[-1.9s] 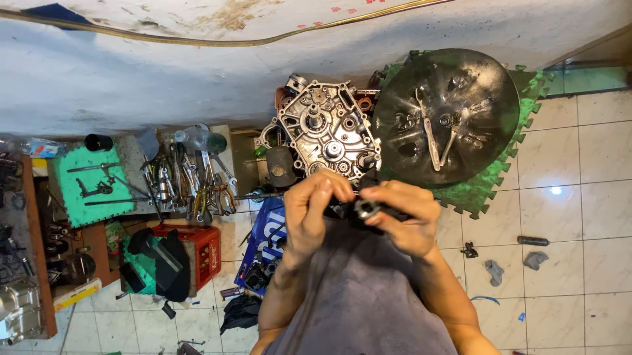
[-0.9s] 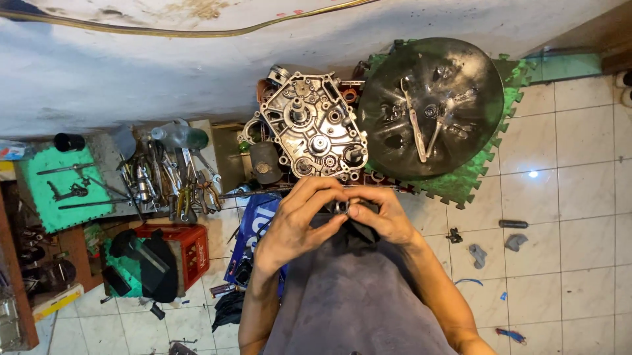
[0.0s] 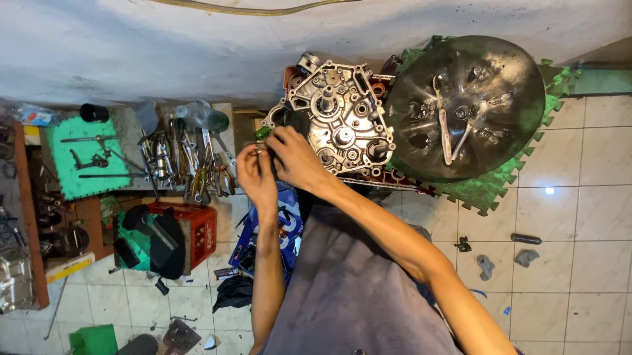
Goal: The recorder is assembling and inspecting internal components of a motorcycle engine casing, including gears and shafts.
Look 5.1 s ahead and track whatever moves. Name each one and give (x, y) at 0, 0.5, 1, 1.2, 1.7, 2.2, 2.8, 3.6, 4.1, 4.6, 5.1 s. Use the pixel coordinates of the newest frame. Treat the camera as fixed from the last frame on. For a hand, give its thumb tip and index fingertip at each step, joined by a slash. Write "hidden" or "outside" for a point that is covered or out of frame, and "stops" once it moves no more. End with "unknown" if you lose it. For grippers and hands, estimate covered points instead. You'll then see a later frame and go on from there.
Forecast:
black cloth rag: (292, 121) (290, 135) (290, 135) (290, 135) (290, 135) (290, 135) (290, 135) (306, 181) (450, 177) (406, 197) (402, 220)
small round metal nut: (261, 148) (276, 172) (323, 169) (324, 168) (327, 166) (329, 165) hidden hidden hidden hidden hidden
toothed metal lock washer: hidden hidden hidden hidden hidden hidden (424, 131) (454, 135) (437, 147) (418, 161) (395, 177)
left hand: (266, 155)/(256, 146) (291, 161)/(286, 149) (321, 169)/(326, 167) (302, 173)/(313, 170) (324, 175)/(332, 173) (333, 167)/(335, 155) (349, 155)/(350, 144) (287, 192)/(288, 184) (409, 187)/(419, 162) (399, 178)/(391, 173) (385, 171)/(392, 172)
right hand: (277, 161)/(269, 142) (349, 175)/(341, 165) (426, 116)/(427, 115) (435, 116)/(432, 112) (444, 112)/(441, 109) (441, 109)/(444, 100) (425, 132)/(428, 125) (459, 144)/(457, 128) (429, 210)/(428, 190) (403, 203)/(410, 182) (403, 201)/(408, 211)

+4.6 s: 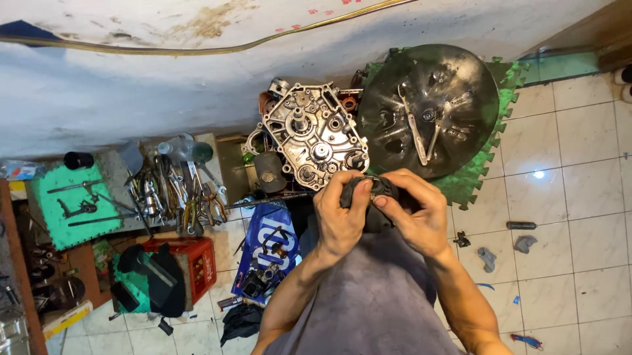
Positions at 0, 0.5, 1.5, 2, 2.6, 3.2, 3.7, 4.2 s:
black cloth rag: (371, 195) (371, 217) (373, 185) (374, 180) (373, 185) (383, 177) (348, 180) (324, 169)
toothed metal lock washer: (384, 161) (363, 179) hidden hidden hidden (337, 198) (326, 187) (316, 177)
left hand: (367, 179)/(360, 175) (352, 174)/(360, 175) (356, 184)/(366, 189) (364, 192)/(366, 195) (359, 186)/(359, 194) (338, 199)/(340, 199) (339, 186)/(335, 174) (320, 174)/(320, 172)
right hand: (372, 202)/(377, 181) (373, 200)/(381, 210) (367, 173)/(375, 168) (364, 176)/(371, 174) (369, 185)/(365, 173) (404, 166)/(388, 162) (345, 189)/(350, 175) (330, 176)/(334, 155)

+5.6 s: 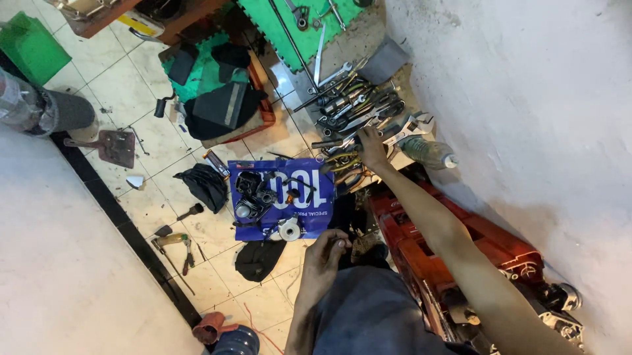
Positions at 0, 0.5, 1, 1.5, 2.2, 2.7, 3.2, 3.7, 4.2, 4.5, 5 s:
black cloth rag: hidden (412, 241) (423, 282) (383, 197) (414, 209) (433, 189) (488, 149) (477, 131) (469, 131) (475, 125) (476, 121)
toothed metal lock washer: hidden hidden hidden hidden (370, 131) (396, 86) (421, 39) outside outside hidden hidden
yellow-handled needle-nose pliers: hidden hidden (329, 168) (363, 192) (433, 183) (446, 167) (488, 118) (482, 96) (478, 95) (487, 91) (490, 90)
left hand: (344, 243)/(346, 238) (319, 196)/(307, 183) (325, 174)/(333, 162) (358, 209)/(351, 205) (372, 139)/(379, 122) (411, 90)/(407, 86) (425, 40)/(433, 34) outside outside outside outside
right hand: (359, 149)/(357, 130) (395, 242)/(397, 231) (410, 277)/(408, 271) (372, 197)/(379, 173) (423, 226)/(438, 191) (438, 215)/(465, 158) (497, 169)/(501, 126) (489, 145)/(491, 111) (486, 143)/(490, 111) (492, 137)/(506, 97) (467, 113)/(484, 109)

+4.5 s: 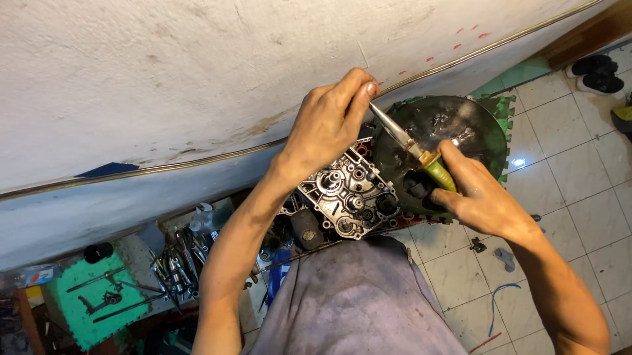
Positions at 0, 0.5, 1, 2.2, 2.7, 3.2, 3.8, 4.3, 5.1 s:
black cloth rag: (420, 185) (420, 181) (421, 179) (401, 186) (403, 183) (398, 181) (412, 187) (405, 198) (404, 202)
yellow-handled needle-nose pliers: (423, 157) (425, 156) (427, 154) (412, 173) (414, 172) (410, 168) (421, 167) (413, 180) (410, 179)
left hand: (372, 86)/(371, 90) (377, 81)/(378, 89) (384, 81)/(386, 89) (357, 118)/(359, 111) (358, 115)/(364, 105) (354, 118)/(360, 108) (348, 110)/(353, 104) (348, 119)/(354, 114) (343, 120)/(354, 112)
right hand: (435, 194)/(438, 161) (411, 178)/(425, 170) (412, 177)/(429, 169) (401, 196)/(414, 164) (408, 196)/(418, 165) (404, 194)/(412, 158) (415, 196)/(428, 169) (406, 208)/(415, 175) (404, 206)/(409, 178)

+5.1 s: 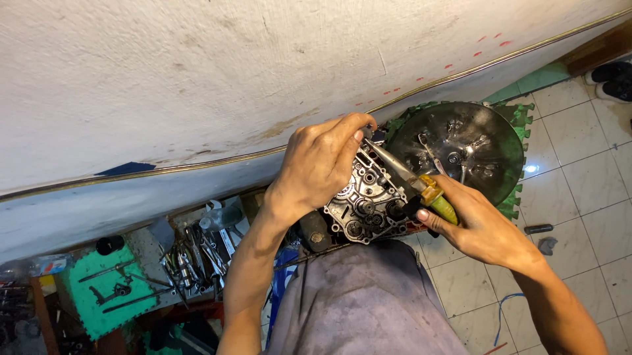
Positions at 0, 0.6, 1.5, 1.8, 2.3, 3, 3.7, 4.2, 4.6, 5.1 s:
black cloth rag: (416, 210) (397, 237) (384, 255) (386, 255) (382, 252) (375, 243) (381, 239) (400, 235) stops
toothed metal lock washer: (365, 133) (356, 124) (357, 143) (360, 142) (356, 146) (374, 153) (345, 147) (354, 145) (357, 147) (361, 148)
yellow-handled needle-nose pliers: (422, 187) (391, 195) (383, 214) (388, 215) (391, 218) (388, 218) (394, 215) (398, 202) stops
left hand: (359, 132)/(369, 124) (339, 119)/(379, 101) (350, 96)/(354, 136) (346, 99)/(362, 140) (332, 126)/(372, 145) (358, 142)/(382, 144) (313, 119)/(358, 141) (357, 133)/(344, 130) (384, 154)/(368, 147) (362, 144)/(360, 147)
right hand: (417, 215)/(421, 187) (384, 215)/(393, 214) (376, 235)/(371, 226) (377, 244)/(370, 223) (382, 250)/(372, 227) (369, 242)/(369, 224) (386, 252)/(381, 203) (402, 238)/(408, 188) (409, 245)/(404, 194) (395, 233)/(396, 195)

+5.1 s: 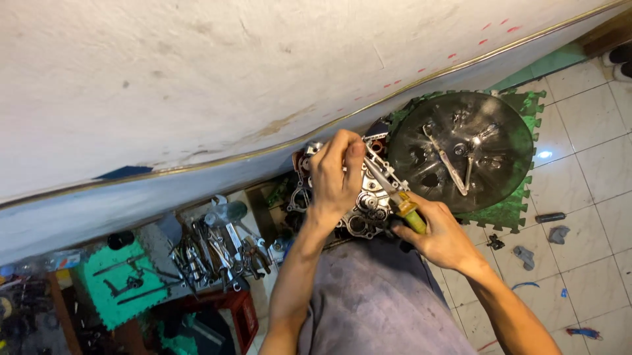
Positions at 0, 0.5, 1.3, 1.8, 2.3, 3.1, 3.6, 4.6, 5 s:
black cloth rag: (403, 235) (391, 222) (397, 241) (393, 234) (402, 211) (399, 208) (400, 207) (400, 246) (402, 246)
toothed metal lock washer: (362, 144) (366, 145) (367, 143) (360, 146) (354, 148) (356, 156) (365, 148) (377, 137) (376, 141)
left hand: (362, 141)/(360, 143) (364, 138)/(364, 139) (361, 129)/(372, 144) (359, 139)/(364, 148) (360, 153)/(363, 151) (350, 163)/(348, 163) (355, 168)/(354, 164) (418, 203)/(406, 193) (414, 207)/(405, 197)
right hand: (399, 230)/(400, 190) (380, 210)/(386, 196) (391, 226)/(386, 219) (381, 225)/(389, 210) (399, 220)/(409, 183) (401, 220)/(410, 186) (404, 219)/(411, 188) (399, 229)/(389, 211) (399, 230)/(391, 208)

